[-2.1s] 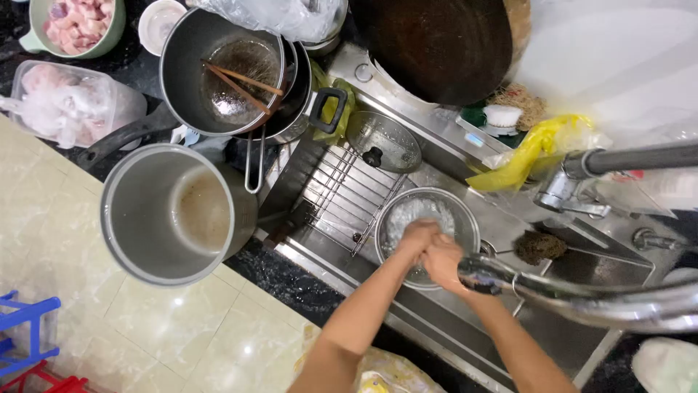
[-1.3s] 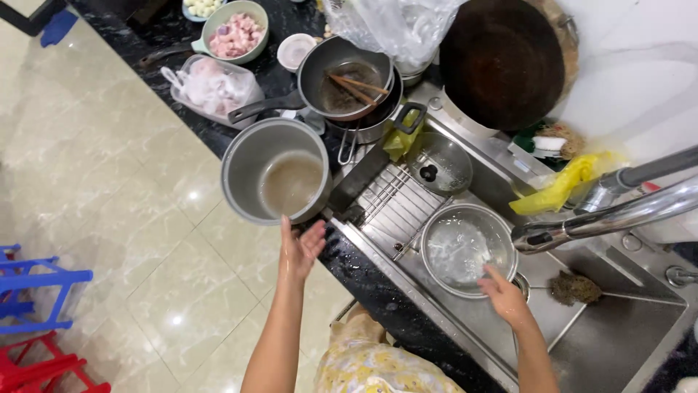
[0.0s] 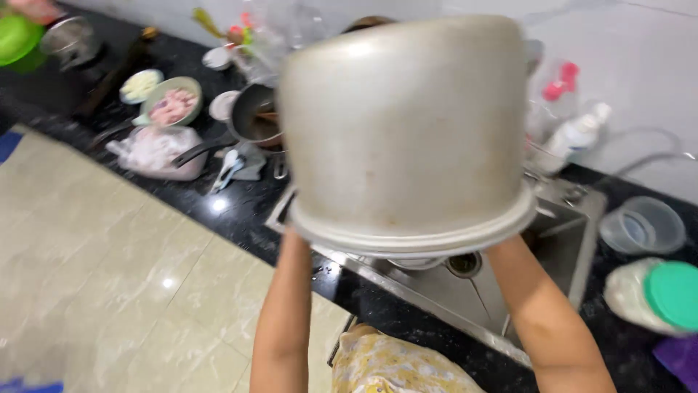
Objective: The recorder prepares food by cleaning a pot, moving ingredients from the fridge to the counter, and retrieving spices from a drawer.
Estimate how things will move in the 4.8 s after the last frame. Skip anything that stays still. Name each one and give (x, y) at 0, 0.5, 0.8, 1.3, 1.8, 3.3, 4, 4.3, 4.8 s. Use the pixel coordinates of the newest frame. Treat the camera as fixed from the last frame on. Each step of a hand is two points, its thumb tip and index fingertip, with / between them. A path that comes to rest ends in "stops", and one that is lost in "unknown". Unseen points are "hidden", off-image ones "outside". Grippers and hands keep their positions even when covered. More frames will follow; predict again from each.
large grey rice cooker pot: (406, 136) (426, 154) (319, 205) (80, 358) outside outside outside outside outside
left hand: (380, 238)/(385, 229) (384, 232)/(378, 211) (282, 278)/(294, 274) outside outside outside outside outside outside
right hand: (471, 214)/(482, 196) (444, 195)/(447, 178) (417, 204)/(418, 192) (129, 322)/(148, 321) outside outside outside outside outside

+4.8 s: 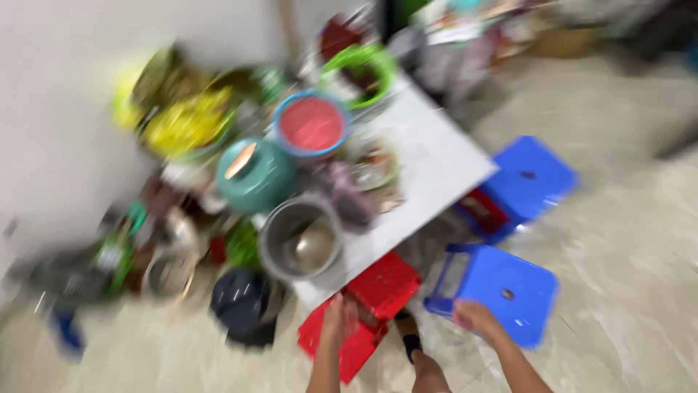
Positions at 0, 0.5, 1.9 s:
left hand: (340, 293)/(352, 302) outside unknown
right hand: (459, 304)/(455, 311) outside unknown

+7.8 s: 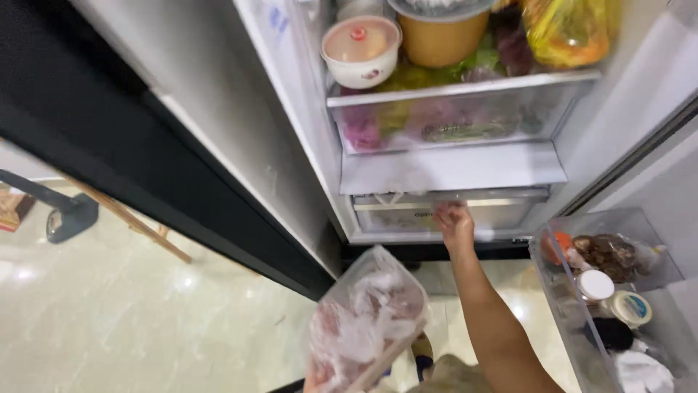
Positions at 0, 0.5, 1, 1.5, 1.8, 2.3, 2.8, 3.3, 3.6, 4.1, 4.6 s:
clear plastic container of bagged meat: hidden hidden hidden (372, 239) (415, 244) (422, 232) hidden hidden hidden hidden hidden
bottom fridge drawer: (449, 211) (447, 220) (451, 242) stops
clear plastic bag of dark food: hidden (474, 172) (474, 172) (474, 172) (474, 172) (446, 201) (439, 193) (430, 208) (428, 220) (416, 229) (414, 252)
right hand: (451, 211)/(449, 207) (454, 261)/(456, 253) (468, 316)/(457, 314) (391, 279)/(384, 271) (398, 292)/(398, 286) (402, 296)/(404, 282) (404, 293)/(408, 282) (407, 291)/(407, 284) (449, 263)/(442, 249) (464, 288)/(465, 290) (477, 262)/(473, 254)

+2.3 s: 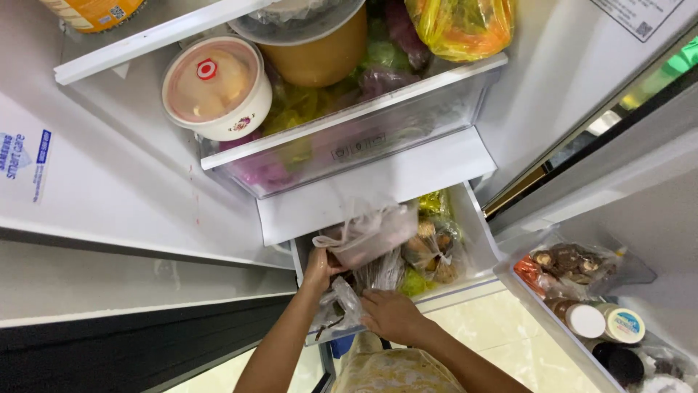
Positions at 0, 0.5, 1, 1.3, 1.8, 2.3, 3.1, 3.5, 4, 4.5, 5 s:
clear plastic container lid: hidden hidden hidden hidden hidden (404, 272) (375, 238) (377, 240) (385, 239) (395, 242) hidden
clear plastic bag of dark food: (362, 286) (360, 249) (359, 254) (363, 258) (355, 264) (366, 263) (368, 284) stops
left hand: (326, 237)/(338, 240) (329, 229)/(334, 229) (312, 227)/(318, 225) (378, 281)/(358, 249) (372, 314)/(367, 286) (346, 290)/(352, 267) (346, 249)/(357, 248) (325, 241)/(333, 240) (329, 250)/(337, 250) (347, 255)/(347, 262) (339, 240)/(332, 224)
right hand: (363, 321)/(363, 300) (363, 317)/(367, 299) (366, 316)/(366, 302) (401, 275)/(392, 259) (422, 290)/(423, 287) (426, 276)/(420, 268) (383, 269)/(377, 250) (430, 233)/(426, 221) (440, 238)/(433, 224) (439, 229)/(441, 221) (400, 195)/(400, 189)

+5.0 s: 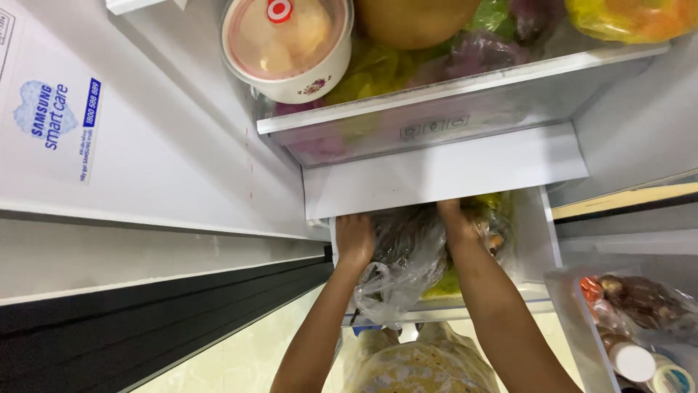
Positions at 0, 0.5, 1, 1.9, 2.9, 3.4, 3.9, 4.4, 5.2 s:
bottom fridge drawer: (443, 260) (443, 260) (443, 260) (443, 260) (430, 217) (407, 244) (407, 244) (407, 244) hidden
fridge door: (638, 306) (638, 306) (638, 306) (638, 306) (638, 306) (638, 306) outside outside outside
left hand: (369, 227)/(364, 208) (369, 208)/(367, 201) (349, 280)/(341, 257) (360, 347)/(361, 350) (349, 234)/(360, 229) (364, 243)/(374, 238) (467, 372)/(470, 366) outside unknown
right hand: (441, 185)/(442, 178) (432, 191)/(438, 180) (390, 299)/(381, 273) (460, 331)/(448, 334) (429, 216)/(421, 218) (458, 275)/(452, 270) outside outside (539, 352)/(522, 337)

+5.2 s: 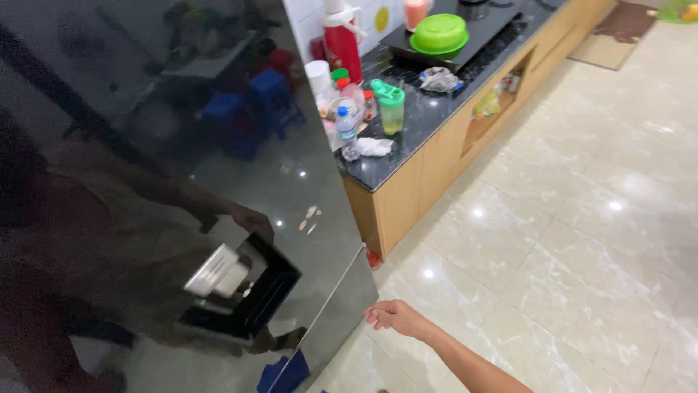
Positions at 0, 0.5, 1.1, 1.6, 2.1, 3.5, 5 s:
small steel saucepan with black handle: hidden outside outside outside outside outside (604, 78)
right hand: (376, 313)/(367, 314) (471, 230)/(460, 234) (551, 134)/(541, 137) (606, 92)/(595, 98) (572, 26)/(566, 26) outside (570, 59)/(563, 61)

